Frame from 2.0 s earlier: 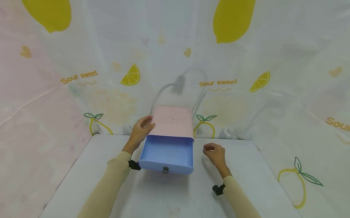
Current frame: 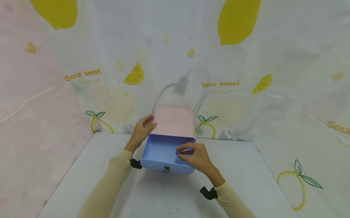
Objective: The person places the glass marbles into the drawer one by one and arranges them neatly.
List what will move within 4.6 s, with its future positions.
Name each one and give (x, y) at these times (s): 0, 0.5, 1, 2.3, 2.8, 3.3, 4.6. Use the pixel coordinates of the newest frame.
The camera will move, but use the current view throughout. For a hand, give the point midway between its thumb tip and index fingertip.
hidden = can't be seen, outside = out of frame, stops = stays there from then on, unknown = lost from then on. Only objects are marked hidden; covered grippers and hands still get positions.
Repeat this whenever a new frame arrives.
small glass marble: (177, 153) (174, 159) hidden hidden hidden hidden hidden
right hand: (175, 155) (172, 160) (172, 164) (173, 157) (164, 175) (158, 177) (161, 171)

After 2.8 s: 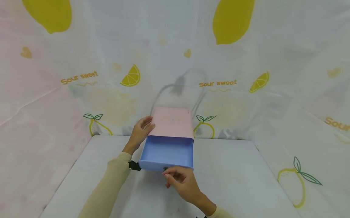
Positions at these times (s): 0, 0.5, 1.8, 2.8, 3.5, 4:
blue plastic drawer with ring pull: (167, 156) (167, 156) (168, 155) (169, 151) (170, 147) (170, 145)
right hand: (162, 176) (157, 179) (160, 172) (162, 163) (163, 155) (164, 151)

